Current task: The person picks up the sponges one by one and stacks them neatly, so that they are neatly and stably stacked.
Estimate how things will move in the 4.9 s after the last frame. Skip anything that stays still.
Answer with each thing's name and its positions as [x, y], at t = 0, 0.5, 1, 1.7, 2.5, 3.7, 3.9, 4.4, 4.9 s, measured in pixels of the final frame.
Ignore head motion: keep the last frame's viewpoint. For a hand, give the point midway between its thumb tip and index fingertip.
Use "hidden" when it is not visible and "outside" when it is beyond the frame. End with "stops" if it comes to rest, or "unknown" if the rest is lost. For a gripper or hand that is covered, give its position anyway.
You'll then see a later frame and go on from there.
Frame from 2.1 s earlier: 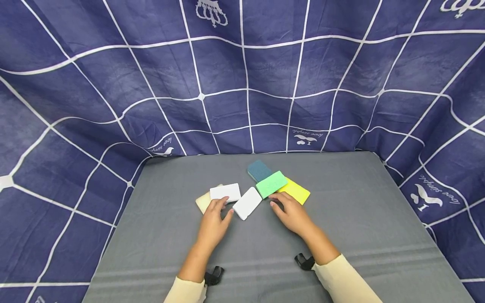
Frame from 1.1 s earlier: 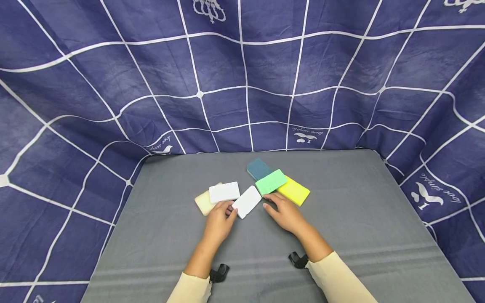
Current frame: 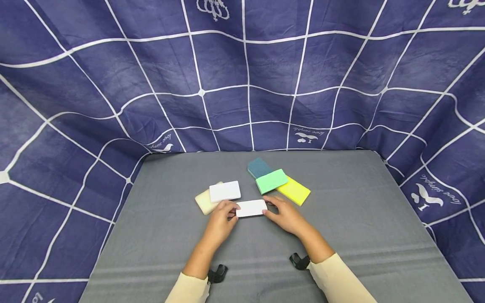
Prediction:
right hand: [261, 207] [262, 212] [263, 215] [264, 217] [264, 213] [276, 188] [279, 185] [282, 180] [281, 180]

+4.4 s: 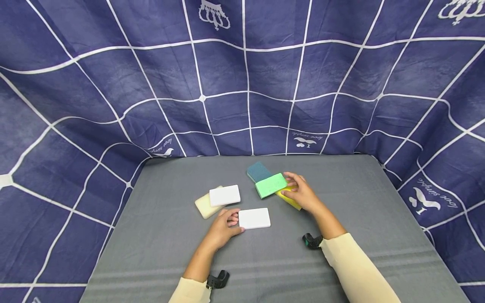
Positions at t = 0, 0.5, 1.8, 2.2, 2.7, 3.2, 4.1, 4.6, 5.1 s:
light green sponge: [271, 185] [271, 185] [271, 185] [271, 186] [267, 193] [263, 203] [256, 212] stops
right hand: [282, 184] [281, 184] [280, 186] [279, 187] [276, 196] [272, 205] [266, 215] [263, 217] [263, 219]

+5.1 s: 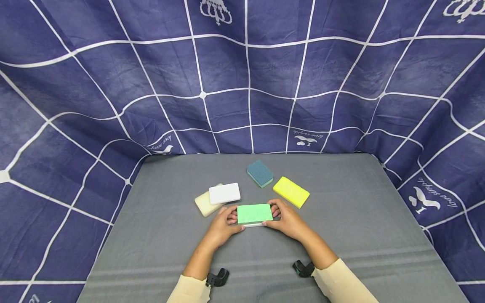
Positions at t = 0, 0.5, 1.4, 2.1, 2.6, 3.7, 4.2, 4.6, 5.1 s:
left hand: [238, 220] [239, 220] [241, 216] [241, 217] [237, 216] [212, 197] stops

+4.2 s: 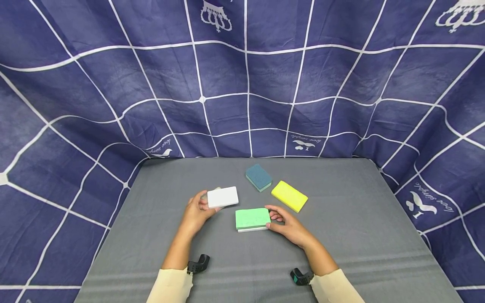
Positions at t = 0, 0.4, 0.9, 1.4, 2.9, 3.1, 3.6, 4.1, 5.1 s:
white sponge: [223, 197] [223, 197] [223, 197] [223, 197] [241, 201] [245, 204] [251, 212] stops
left hand: [207, 202] [207, 202] [209, 202] [209, 201] [227, 205] [230, 207] [236, 215] [239, 218] [239, 219]

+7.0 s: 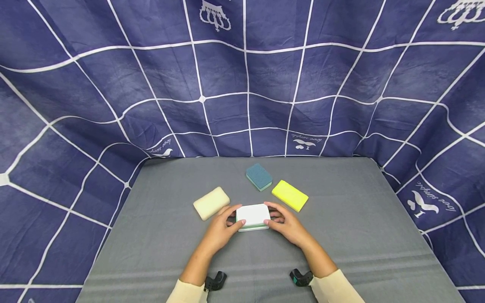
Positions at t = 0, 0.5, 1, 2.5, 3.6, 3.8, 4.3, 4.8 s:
cream sponge: [211, 203] [211, 203] [211, 203] [211, 202] [212, 204] [212, 203] [216, 201] [223, 198]
left hand: [240, 216] [228, 207] [212, 202] [195, 211] [196, 212] [196, 211] [199, 207] [205, 207]

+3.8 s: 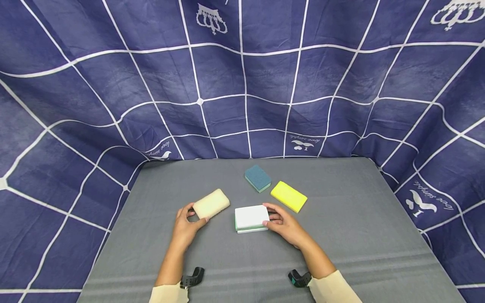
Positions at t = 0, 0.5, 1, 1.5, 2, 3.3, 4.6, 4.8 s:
cream sponge: [211, 205] [215, 202] [222, 200] [235, 203] [247, 208] [251, 212] stops
left hand: [195, 213] [198, 210] [204, 209] [218, 209] [231, 212] [236, 214] stops

